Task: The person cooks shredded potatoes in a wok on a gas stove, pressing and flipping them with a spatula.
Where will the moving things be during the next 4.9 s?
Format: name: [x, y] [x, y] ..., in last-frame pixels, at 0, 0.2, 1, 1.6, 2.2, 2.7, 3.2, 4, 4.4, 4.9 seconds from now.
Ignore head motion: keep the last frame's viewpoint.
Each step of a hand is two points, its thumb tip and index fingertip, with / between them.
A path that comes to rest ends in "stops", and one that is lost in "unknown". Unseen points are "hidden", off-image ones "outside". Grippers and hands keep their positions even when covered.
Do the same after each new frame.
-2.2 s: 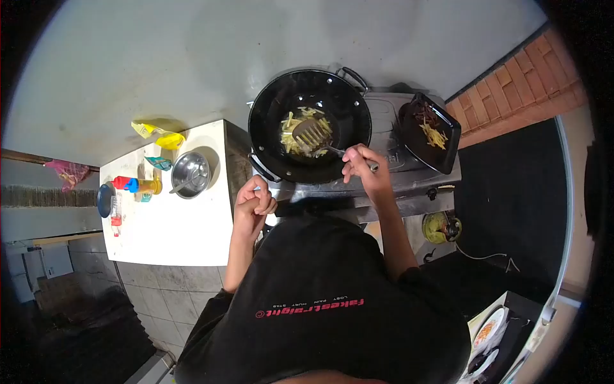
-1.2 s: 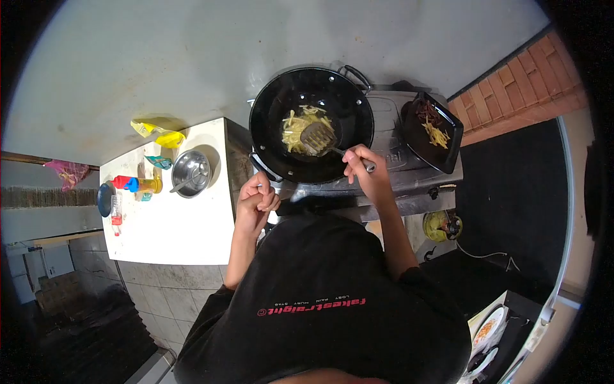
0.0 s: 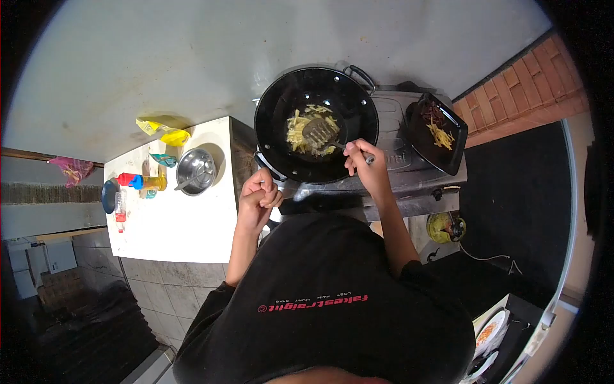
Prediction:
slotted metal spatula: [330, 141] [329, 136] [324, 118] [333, 133] [322, 113] [313, 113] [343, 125] [340, 105] [333, 120] [351, 112]
right hand: [348, 144]/[349, 158] [346, 139]/[347, 153] [337, 132]/[340, 141] [350, 134]/[348, 147] [331, 121]/[340, 131] [321, 134]/[328, 136] [357, 141]/[360, 153] [341, 138]/[347, 138] [339, 141]/[347, 143] [354, 140]/[362, 142]

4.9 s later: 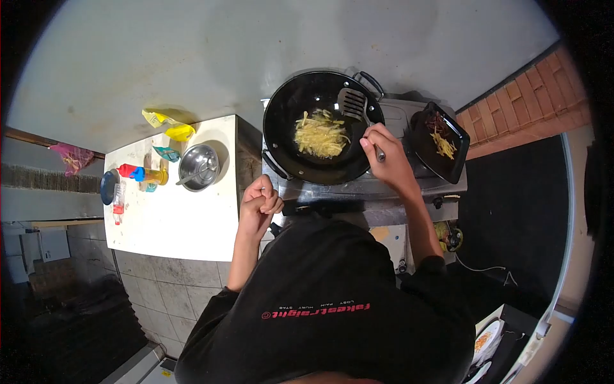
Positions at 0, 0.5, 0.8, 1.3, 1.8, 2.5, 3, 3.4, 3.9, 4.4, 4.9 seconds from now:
slotted metal spatula: [362, 114] [351, 128] [350, 128] [330, 146] [323, 143] [342, 141] [340, 143] [340, 147] stops
left hand: [273, 202]/[265, 195] [284, 190]/[278, 180] [281, 188]/[274, 178] [282, 189]/[276, 180] [281, 187]/[274, 179] [280, 190]/[273, 180] [281, 189]/[274, 180] [249, 185]/[241, 179] [218, 171]/[244, 164] [275, 244]/[301, 227] [330, 359]/[363, 332]
right hand: [363, 142]/[371, 144] [357, 148]/[364, 151] [355, 164]/[365, 165] [336, 196]/[343, 191] [322, 188]/[328, 182] [361, 151]/[361, 162] [369, 154]/[375, 156] [380, 168]/[385, 164] [401, 246]/[409, 237] [286, 310]/[306, 287] [302, 355]/[310, 353]

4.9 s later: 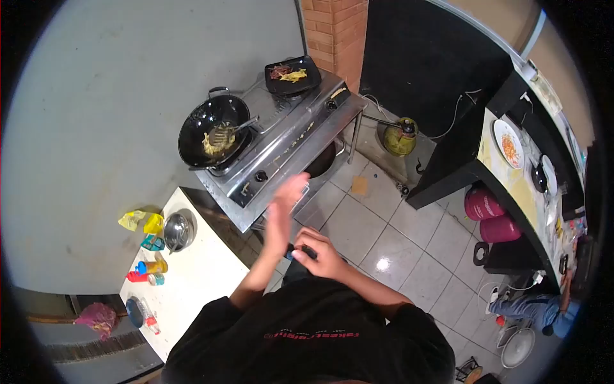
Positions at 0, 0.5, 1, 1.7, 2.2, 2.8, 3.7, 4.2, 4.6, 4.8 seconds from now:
left hand: [272, 201]/[296, 176] [69, 222]/[87, 132] unknown
right hand: [293, 255]/[301, 250] [424, 159]/[435, 125] unknown

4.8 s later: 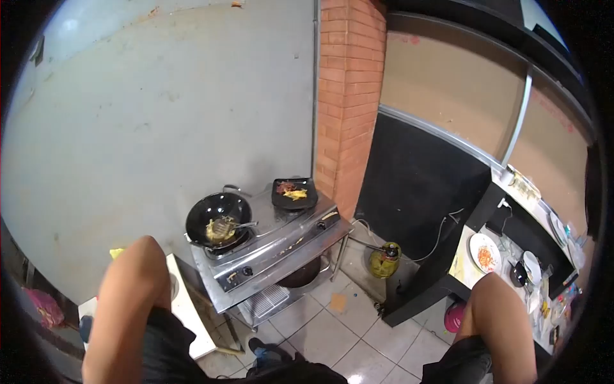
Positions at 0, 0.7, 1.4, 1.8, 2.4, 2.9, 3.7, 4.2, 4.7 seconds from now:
slotted metal spatula: [231, 228] [231, 228] [231, 228] [231, 227] [214, 211] [211, 218] [217, 196] [213, 196] [205, 197]

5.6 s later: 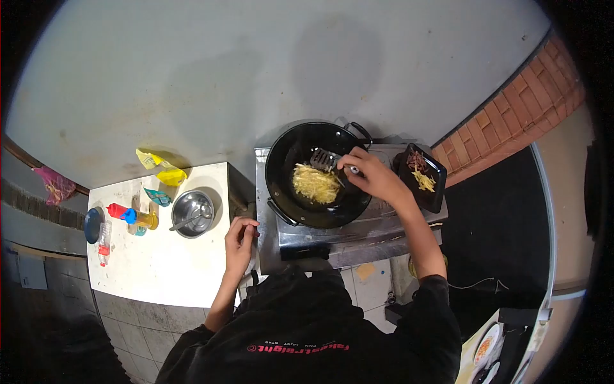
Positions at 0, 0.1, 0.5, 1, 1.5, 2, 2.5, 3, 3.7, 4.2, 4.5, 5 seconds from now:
slotted metal spatula: [334, 163] [340, 155] [353, 153] [356, 165] [360, 160] [355, 157] [346, 146] [336, 162] [342, 175] [341, 183] [341, 180] [338, 166]
left hand: [252, 226]/[257, 225] [254, 225]/[259, 225] [254, 222]/[259, 222] [259, 218]/[264, 218] [266, 221]/[271, 220] [259, 224]/[264, 223] [252, 225]/[255, 224] [242, 224]/[248, 222] [244, 223]/[250, 222] unknown
right hand: [348, 176]/[343, 168] [354, 171]/[350, 162] [365, 156]/[367, 150] [372, 173]/[375, 168] [369, 177]/[372, 168] [363, 168]/[366, 161] [351, 144]/[353, 139] [354, 164]/[354, 161] [372, 174]/[369, 177] [356, 188]/[356, 188] [363, 183]/[359, 185] [351, 200]/[351, 193]

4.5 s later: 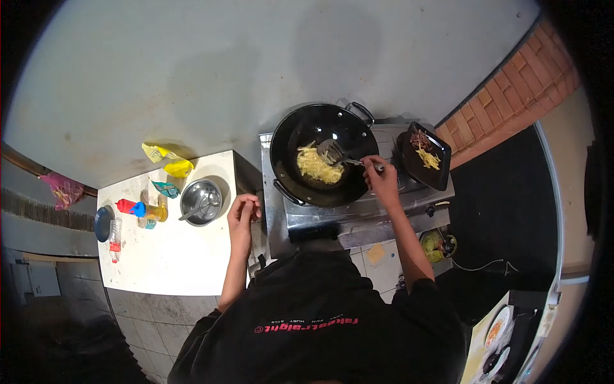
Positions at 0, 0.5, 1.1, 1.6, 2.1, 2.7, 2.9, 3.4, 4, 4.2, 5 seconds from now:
slotted metal spatula: [344, 158] [341, 144] [346, 140] [354, 130] [349, 139] [334, 146] [331, 141] [329, 151] [363, 141] [362, 144] [358, 149]
left hand: [250, 200]/[257, 199] [250, 202]/[256, 201] [252, 201]/[259, 202] [254, 200]/[261, 200] [254, 195]/[261, 195] [260, 194]/[267, 196] [261, 193]/[268, 194] [262, 193]/[269, 194] [263, 206]/[265, 207] [259, 326]/[272, 337] [320, 374]/[347, 365]
right hand: [366, 160]/[363, 162] [356, 177]/[355, 170] [361, 184]/[356, 174] [367, 177]/[364, 169] [362, 178]/[360, 171] [349, 180]/[345, 172] [350, 180]/[345, 173] [346, 186]/[338, 179] [373, 161]/[376, 155] [372, 163]/[375, 157] [368, 163]/[370, 157]

